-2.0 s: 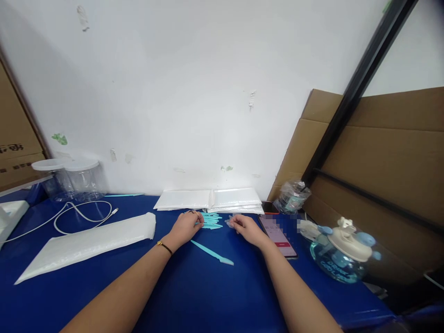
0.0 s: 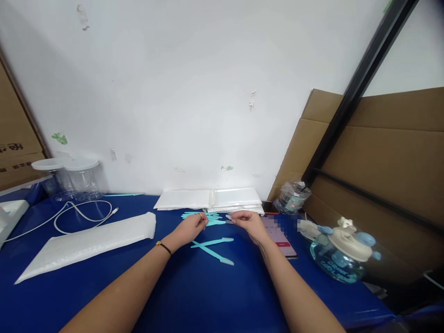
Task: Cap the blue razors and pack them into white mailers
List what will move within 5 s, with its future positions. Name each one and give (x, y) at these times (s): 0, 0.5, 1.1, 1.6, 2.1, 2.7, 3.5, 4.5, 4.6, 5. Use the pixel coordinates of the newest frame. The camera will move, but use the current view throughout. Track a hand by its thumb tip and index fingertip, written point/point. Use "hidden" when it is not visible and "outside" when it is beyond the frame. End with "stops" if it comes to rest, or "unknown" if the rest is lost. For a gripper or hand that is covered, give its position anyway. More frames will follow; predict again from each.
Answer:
blue razor: (208, 222) (209, 226) (210, 242) (210, 242) (210, 242) (210, 242) hidden hidden hidden hidden
blue razor: hidden hidden hidden hidden hidden hidden (206, 223) (210, 230) stops
left hand: (208, 220)/(206, 227) (211, 222)/(208, 229) (201, 225)/(203, 224) (204, 226)/(206, 227) (208, 231)/(209, 233) (203, 223)/(205, 220) (204, 223)/(203, 224) (211, 228)/(209, 228) (207, 224)/(207, 221) (200, 221)/(200, 220)
right hand: (232, 221)/(232, 217) (225, 229)/(224, 226) (232, 226)/(228, 227) (231, 230)/(229, 230) (226, 233)/(224, 233) (242, 220)/(240, 218) (234, 216)/(231, 216) (226, 226)/(225, 226) (232, 221)/(230, 221) (233, 222)/(232, 221)

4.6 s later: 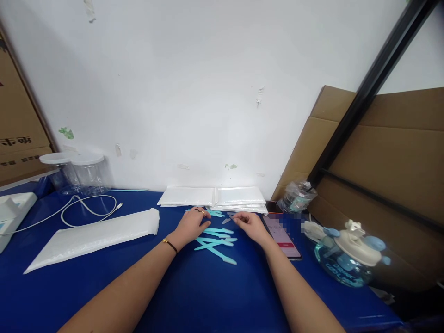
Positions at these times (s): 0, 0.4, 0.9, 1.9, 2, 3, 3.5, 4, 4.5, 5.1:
left hand: (210, 222)/(210, 219) (203, 218)/(203, 218) (204, 218)/(204, 219) (208, 220)/(209, 214) (209, 222)/(210, 214) (214, 231)/(214, 220) (213, 230)/(214, 220) (206, 222)/(210, 223) (206, 224)/(208, 224) (208, 219)/(209, 213)

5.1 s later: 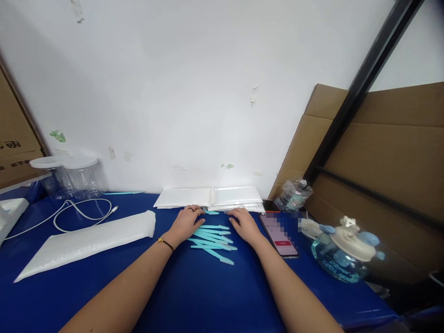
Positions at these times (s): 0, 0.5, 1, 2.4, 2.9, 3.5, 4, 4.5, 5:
clear razor cap: hidden hidden hidden hidden hidden hidden (230, 219) (229, 215) (221, 221)
left hand: (205, 220)/(206, 214) (202, 223)/(204, 224) (203, 221)/(203, 226) (202, 226)/(202, 226) (201, 226)/(200, 229) (200, 220)/(200, 222) (201, 219)/(201, 222) (201, 218)/(202, 221) (204, 221)/(205, 223)
right hand: (231, 220)/(226, 216) (232, 225)/(230, 224) (228, 224)/(227, 224) (239, 217)/(220, 203) (238, 216)/(223, 202) (241, 219)/(235, 213) (235, 219)/(233, 221) (231, 217)/(232, 215) (223, 223)/(223, 221)

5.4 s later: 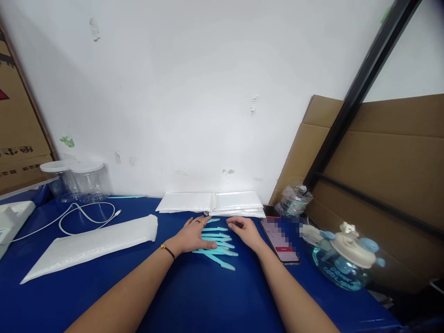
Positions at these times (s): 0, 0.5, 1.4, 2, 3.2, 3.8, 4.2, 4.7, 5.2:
white bubble mailer: (94, 243) (94, 243) (94, 243) (94, 243) (93, 247) (166, 237) (209, 278) (207, 279) (210, 274)
bunch of blue razors: (216, 244) (221, 250) (215, 259) (226, 255) (268, 268) (283, 243) (271, 200) (236, 219) hidden
left hand: (214, 248)/(213, 217) (216, 264)/(223, 235) (211, 265)/(214, 259) (239, 254)/(234, 260) (138, 259)/(142, 211) (177, 213)/(190, 196) (212, 269)/(244, 233) (207, 261)/(237, 246) unknown
right hand: (229, 225)/(227, 222) (227, 271)/(222, 228) (216, 265)/(216, 257) (217, 232)/(212, 232) (257, 250)/(258, 246) (264, 214)/(261, 218) (259, 162)/(247, 171) (211, 226)/(212, 215) (226, 211)/(228, 200)

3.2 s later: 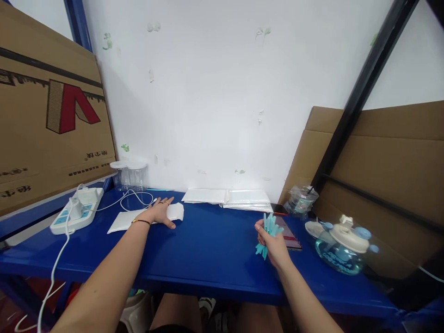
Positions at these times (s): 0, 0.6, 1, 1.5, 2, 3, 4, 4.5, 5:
white bubble mailer: (146, 217) (197, 206) (225, 225) (224, 228) (226, 223) (218, 241) (249, 195) stops
white bubble mailer: (204, 195) (204, 195) (204, 195) (204, 195) (204, 195) (204, 195) (204, 195) (198, 191) (193, 193)
bunch of blue razors: (268, 236) (269, 202) (255, 170) (242, 189) hidden hidden hidden hidden hidden
left hand: (174, 228)/(174, 198) (205, 190)/(212, 183) (227, 217)/(248, 205) (224, 214)/(243, 214) unknown
right hand: (260, 223)/(261, 223) (259, 187)/(258, 192) (251, 153)/(247, 160) (227, 192)/(227, 190) (236, 187)/(238, 182) (257, 205)/(246, 191) (261, 186)/(267, 186) (208, 198)/(204, 192) (207, 199)/(205, 195)

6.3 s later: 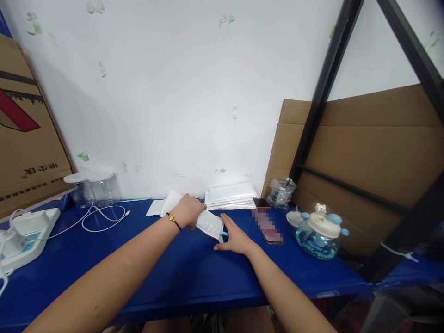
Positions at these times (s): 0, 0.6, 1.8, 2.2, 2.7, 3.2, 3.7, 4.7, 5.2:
white bubble mailer: (194, 215) (190, 204) (189, 207) (183, 195) (161, 198) (129, 232) (131, 228) stops
bunch of blue razors: (224, 234) (217, 232) (205, 233) (211, 232) (210, 231) (211, 233) (214, 238) (204, 242) (204, 242)
left hand: (195, 232)/(206, 215) (194, 213)/(201, 208) (172, 214)/(181, 197) (187, 194)/(198, 195) (160, 205)/(172, 192) (182, 226)/(186, 210) (209, 248)/(212, 233) (199, 219)/(199, 222) (202, 230)/(200, 231)
right hand: (217, 251)/(222, 214) (215, 248)/(219, 217) (213, 240)/(209, 228) (220, 244)/(223, 215) (219, 239)/(218, 222) (229, 221)/(225, 216) (229, 242)/(228, 234) (226, 220)/(228, 222) (219, 231)/(220, 228)

